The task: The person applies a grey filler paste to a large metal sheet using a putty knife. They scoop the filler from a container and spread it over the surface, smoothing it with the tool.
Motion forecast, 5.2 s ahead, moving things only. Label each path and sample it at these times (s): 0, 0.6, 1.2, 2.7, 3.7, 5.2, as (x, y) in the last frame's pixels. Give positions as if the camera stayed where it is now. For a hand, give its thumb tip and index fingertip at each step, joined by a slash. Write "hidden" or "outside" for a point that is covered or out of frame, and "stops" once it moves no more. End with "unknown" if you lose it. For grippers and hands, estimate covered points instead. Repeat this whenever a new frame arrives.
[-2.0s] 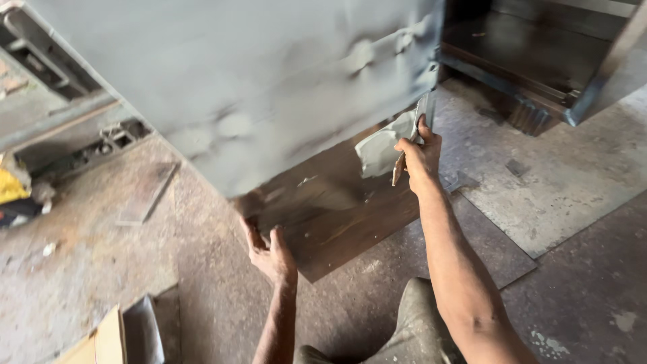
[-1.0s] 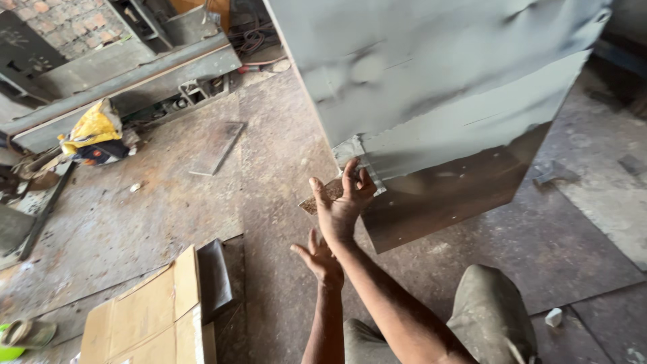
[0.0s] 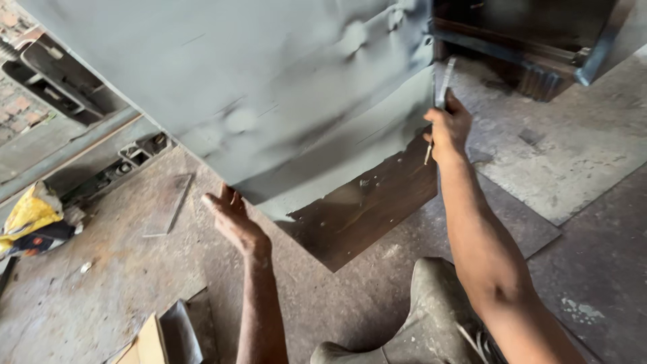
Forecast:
wide putty knife: (440, 106) (355, 157) (245, 269) (411, 199) (391, 180) (431, 185)
left hand: (200, 201)/(223, 179) (189, 193)/(214, 184) (170, 173)/(224, 168) (255, 264)/(278, 236) (215, 239)/(251, 222) (233, 222)/(255, 208)
right hand: (426, 113)/(435, 91) (347, 165)/(356, 144) (242, 269)/(239, 262) (406, 211)/(403, 192) (378, 191)/(394, 160) (424, 177)/(428, 169)

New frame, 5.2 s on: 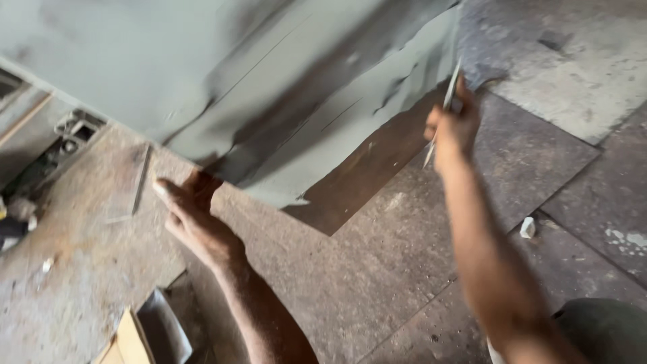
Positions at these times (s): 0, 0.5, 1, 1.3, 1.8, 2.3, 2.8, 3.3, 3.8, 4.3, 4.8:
wide putty knife: (446, 109) (418, 74) (275, 204) (291, 258) (418, 134) (416, 143) (438, 123) (405, 142) (322, 210) (287, 236) (383, 213)
left hand: (161, 191)/(205, 168) (180, 182)/(209, 174) (164, 195)/(210, 166) (161, 199)/(207, 163) (223, 226)/(242, 202) (216, 241)/(243, 217) (201, 239)/(233, 212) (210, 219)/(243, 212) (205, 224)/(251, 209) (207, 227)/(249, 208) (200, 230)/(235, 206)
right hand: (435, 99)/(440, 87) (410, 90)/(414, 61) (274, 229)/(273, 201) (292, 265)/(288, 246) (417, 155)/(404, 137) (404, 165)/(404, 141) (426, 137)/(430, 125) (390, 146)/(395, 123) (299, 220)/(325, 180) (265, 257)/(275, 224) (380, 203)/(380, 193)

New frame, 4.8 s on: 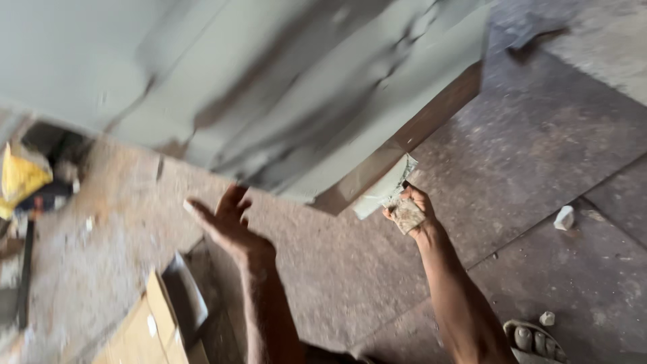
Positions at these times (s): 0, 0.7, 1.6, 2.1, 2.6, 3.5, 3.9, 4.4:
wide putty knife: (394, 194) (468, 58) (294, 208) (429, 183) (437, 119) (464, 117) (434, 126) (337, 208)
left hand: (189, 213)/(231, 185) (189, 204)/(230, 187) (176, 205)/(239, 182) (193, 220)/(236, 191) (232, 227)/(252, 190) (230, 226)/(250, 197) (236, 224)/(248, 199) (229, 236)/(266, 222)
right hand: (392, 183)/(393, 171) (459, 62)/(465, 43) (289, 229)/(286, 200) (420, 202)/(416, 174) (432, 138)/(424, 119) (451, 135)/(458, 110) (422, 139)/(432, 110) (318, 214)/(341, 184)

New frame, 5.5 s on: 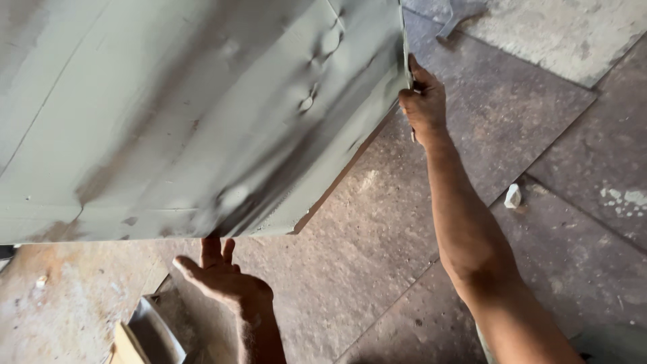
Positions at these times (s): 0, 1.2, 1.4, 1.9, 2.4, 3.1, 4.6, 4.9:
wide putty knife: (409, 79) (332, 250) (401, 167) (398, 106) (362, 164) (414, 105) (292, 245) (283, 252)
left hand: (180, 264)/(203, 227) (156, 281)/(199, 236) (154, 285)/(185, 234) (154, 283)/(193, 230) (171, 282)/(186, 233) (172, 274)/(182, 228) (199, 278)/(217, 256) (204, 289)/(214, 268)
right hand: (401, 90)/(403, 55) (331, 260)/(313, 237) (393, 186)/(396, 151) (383, 99)/(406, 81) (355, 176)/(365, 150) (402, 115)/(412, 81) (276, 248)/(301, 216) (265, 265)/(279, 239)

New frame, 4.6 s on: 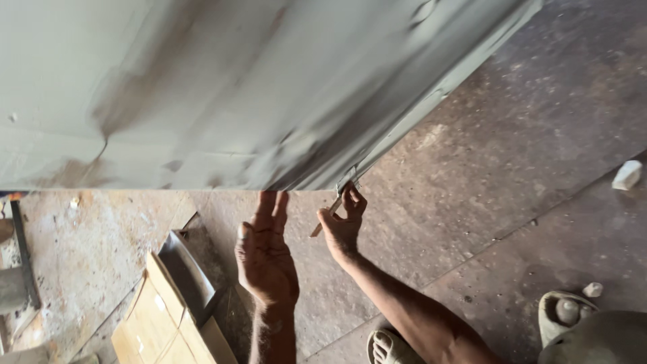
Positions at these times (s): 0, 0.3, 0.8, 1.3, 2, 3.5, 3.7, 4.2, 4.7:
wide putty knife: (337, 202) (325, 207) (328, 196) (495, 103) (427, 111) (572, 41) (569, 16) (378, 172) (407, 160)
left hand: (241, 232)/(262, 210) (249, 248)/(263, 227) (244, 239)/(271, 196) (223, 221)/(244, 182) (218, 225)/(245, 182) (234, 224)/(254, 178) (236, 223)/(255, 180) (250, 218)/(261, 170) (252, 203)/(258, 163)
right hand: (319, 203)/(349, 171) (304, 219)/(321, 193) (313, 204)/(324, 184) (466, 107)/(510, 73) (419, 137)/(427, 85) (597, 67)/(581, 36) (601, 37)/(588, 8) (403, 178)/(396, 175) (433, 174)/(427, 159)

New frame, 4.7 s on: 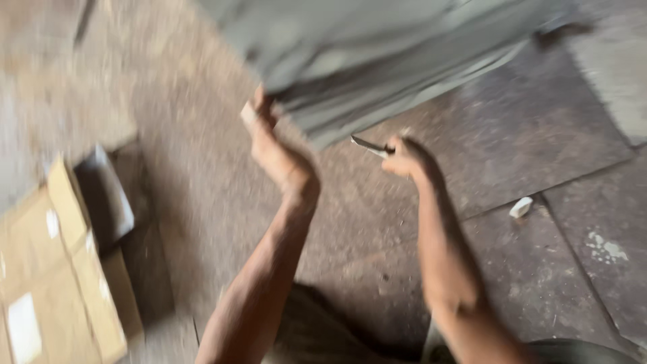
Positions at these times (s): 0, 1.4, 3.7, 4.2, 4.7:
wide putty knife: (374, 148) outside hidden hidden hidden
right hand: (392, 165)/(390, 153) outside unknown

